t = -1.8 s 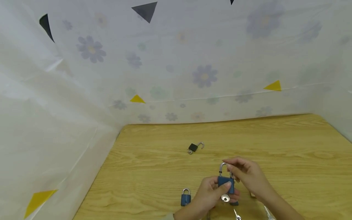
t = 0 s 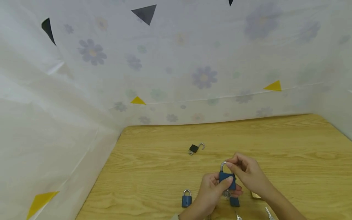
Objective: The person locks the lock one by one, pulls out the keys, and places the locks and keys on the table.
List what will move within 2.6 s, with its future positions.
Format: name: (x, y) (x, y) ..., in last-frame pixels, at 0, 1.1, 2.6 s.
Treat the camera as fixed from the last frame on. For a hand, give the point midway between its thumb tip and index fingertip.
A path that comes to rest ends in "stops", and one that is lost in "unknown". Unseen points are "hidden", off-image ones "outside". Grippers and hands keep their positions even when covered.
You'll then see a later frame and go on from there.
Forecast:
large blue padlock: (227, 178) (217, 165) (215, 166)
silver round-headed key: (227, 194) (219, 179) (219, 184)
left hand: (238, 179) (225, 163) (222, 163)
right hand: (230, 166) (225, 182) (222, 188)

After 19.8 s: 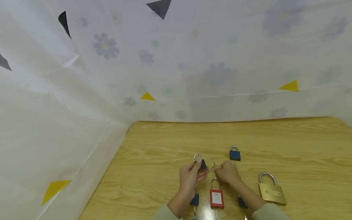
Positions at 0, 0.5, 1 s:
small black padlock: (201, 164) (207, 163) (214, 149)
left hand: (204, 161) (211, 161) (215, 150)
right hand: (220, 172) (214, 164) (219, 152)

